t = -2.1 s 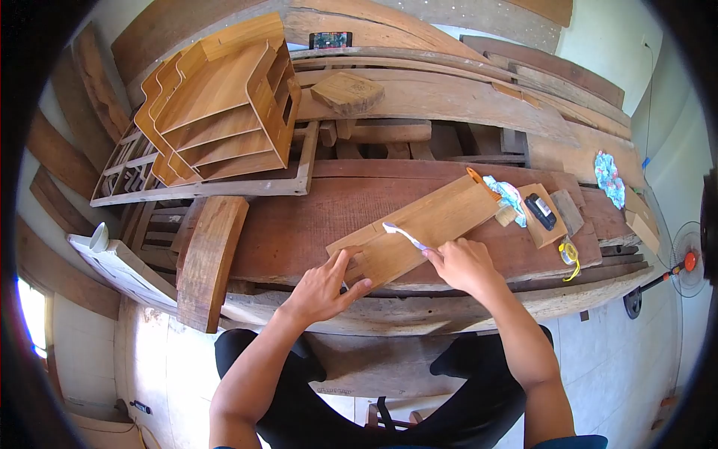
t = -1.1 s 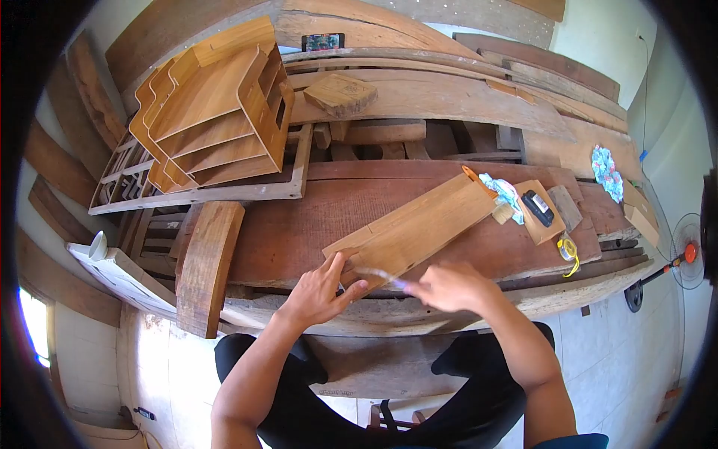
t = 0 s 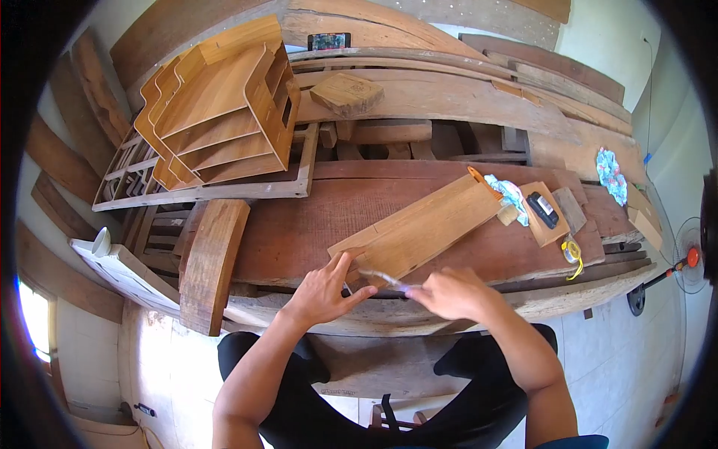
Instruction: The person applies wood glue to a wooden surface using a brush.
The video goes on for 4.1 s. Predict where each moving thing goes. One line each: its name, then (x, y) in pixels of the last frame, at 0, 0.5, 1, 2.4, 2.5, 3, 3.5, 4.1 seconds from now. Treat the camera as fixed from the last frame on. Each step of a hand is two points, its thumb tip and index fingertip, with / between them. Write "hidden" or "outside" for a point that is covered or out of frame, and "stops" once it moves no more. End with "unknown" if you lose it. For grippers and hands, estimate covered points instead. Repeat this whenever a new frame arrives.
white and purple toothbrush: (395, 283) (394, 274) (417, 241) (409, 242) (385, 281) (393, 273) (407, 248) (416, 239)
left hand: (376, 290)/(357, 249) (379, 293)/(355, 251) (378, 297)/(354, 253) (376, 294)/(352, 238) (376, 289)/(350, 233) (340, 254)/(340, 244) (351, 262)/(345, 246) (359, 268)/(348, 247)
right hand: (411, 283)/(440, 297) (411, 287)/(442, 299) (429, 257)/(453, 274) (414, 263)/(439, 275) (403, 286)/(428, 293) (398, 278)/(429, 296) (412, 265)/(441, 283) (420, 253)/(447, 277)

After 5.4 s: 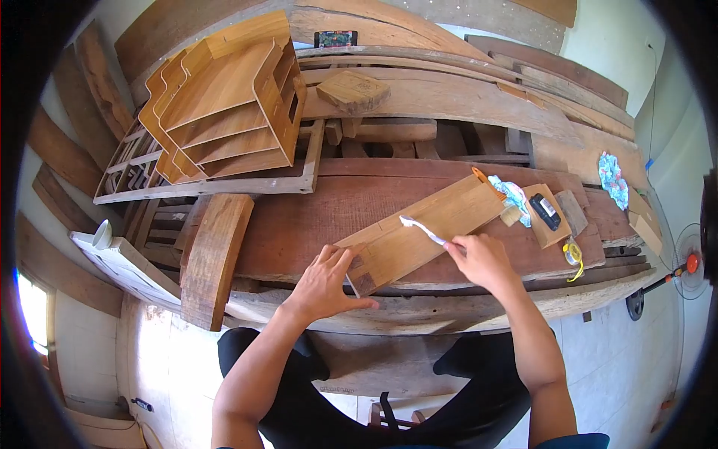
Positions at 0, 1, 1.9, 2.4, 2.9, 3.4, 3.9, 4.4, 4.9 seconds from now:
white and purple toothbrush: (432, 236) (402, 277) (407, 259) (394, 280) (392, 284) (391, 280) (405, 254) (402, 250) (384, 287)
left hand: (376, 306)/(359, 247) (370, 293)/(364, 243) (370, 295)/(363, 244) (371, 296)/(361, 239) (372, 298)/(362, 239) (371, 297)/(363, 240) (359, 293)/(354, 240) stops
right hand: (440, 256)/(446, 259) (426, 275)/(436, 279) (428, 263)/(433, 267) (414, 280)/(418, 279) (405, 288)/(410, 284) (410, 286)/(418, 286) (417, 268)/(426, 273) (413, 264)/(422, 267) (402, 287)/(412, 285)

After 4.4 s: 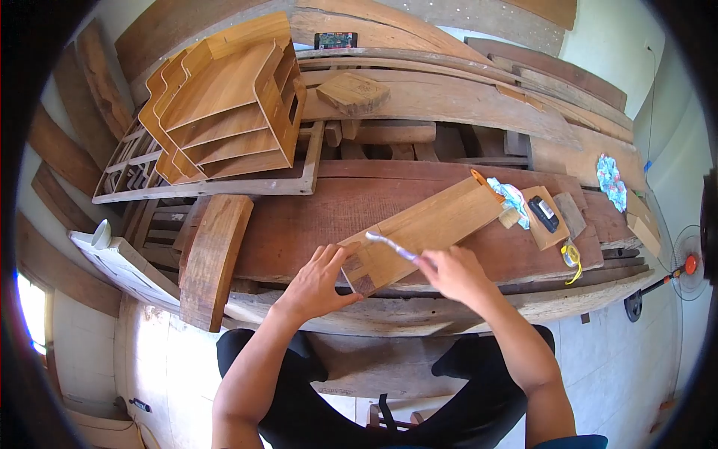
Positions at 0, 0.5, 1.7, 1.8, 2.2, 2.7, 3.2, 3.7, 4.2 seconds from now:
white and purple toothbrush: (402, 251) (383, 289) (395, 258) (389, 268) (392, 269) (390, 279) (388, 282) (384, 289) (395, 261)
right hand: (412, 266)/(421, 269) (401, 289)/(411, 287) (406, 264)/(418, 270) (403, 278)/(415, 281) (404, 277)/(415, 280) (403, 277)/(415, 280) (400, 282)/(412, 285) (400, 292)/(412, 292) (407, 269)/(417, 271)

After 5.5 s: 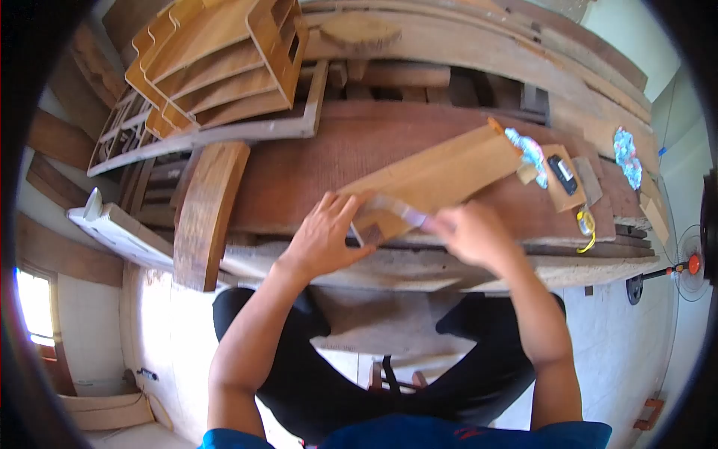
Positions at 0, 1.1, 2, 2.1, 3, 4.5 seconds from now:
white and purple toothbrush: (409, 214) (407, 227) (409, 225) (440, 186) (431, 191) (403, 232)
right hand: (429, 221)/(444, 230) (426, 231)/(442, 241) (428, 233)/(446, 242) (448, 194)/(463, 207) (441, 202)/(459, 214) (419, 244)/(436, 249)

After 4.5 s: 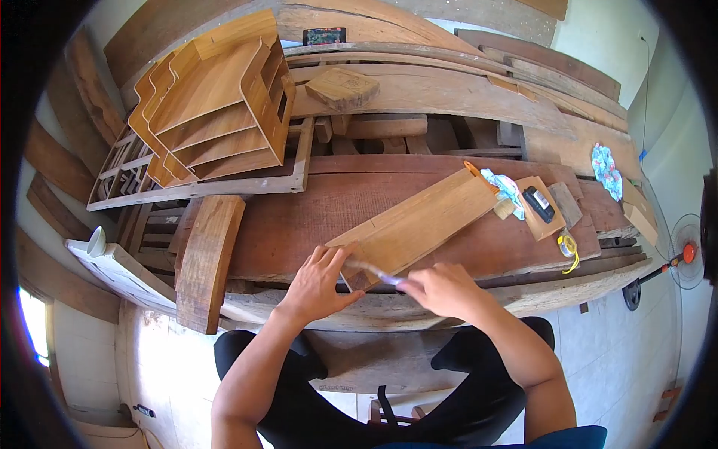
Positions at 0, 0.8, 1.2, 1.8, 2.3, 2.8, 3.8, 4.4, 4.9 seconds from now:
white and purple toothbrush: (387, 277) (419, 232) (418, 232) (420, 232) (411, 241) (407, 260) (423, 235) (408, 243) (408, 237)
right hand: (402, 287)/(419, 290) (429, 242)/(443, 253) (430, 247)/(445, 258) (426, 241)/(442, 251) (430, 252)/(442, 259) (424, 266)/(437, 273) (429, 253)/(444, 258) (421, 256)/(439, 263) (417, 250)/(434, 254)

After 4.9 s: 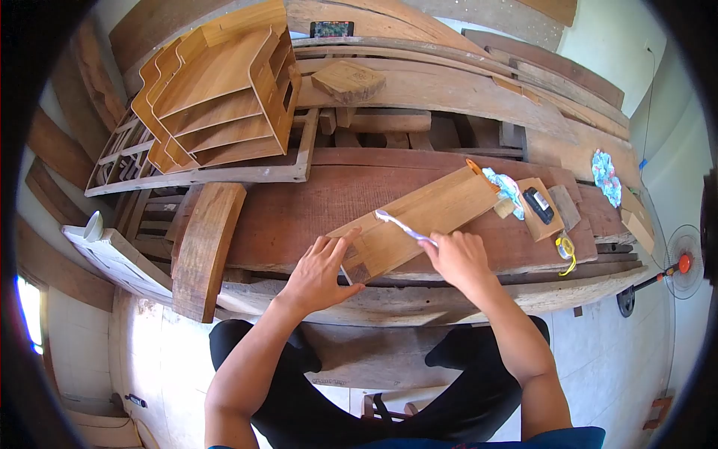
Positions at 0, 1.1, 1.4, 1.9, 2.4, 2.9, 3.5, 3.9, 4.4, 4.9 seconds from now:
white and purple toothbrush: (409, 231) (407, 233) (406, 236) (405, 247) (391, 277) (411, 241) (412, 262) (403, 270) (411, 272) (431, 238)
left hand: (361, 287)/(355, 228) (365, 288)/(359, 231) (366, 287)/(360, 231) (377, 284)/(365, 228) (354, 290)/(349, 237) (366, 283)/(357, 233) (383, 271)/(372, 232) (379, 261)/(380, 252) (378, 258)/(379, 240) (373, 291)/(357, 233)
right hand: (418, 244)/(435, 249) (416, 250)/(433, 262) (419, 248)/(436, 255) (421, 256)/(439, 265) (406, 284)/(421, 282) (422, 257)/(440, 267) (427, 278)/(444, 284) (419, 284)/(435, 288) (409, 279)/(412, 270) (434, 244)/(431, 245)

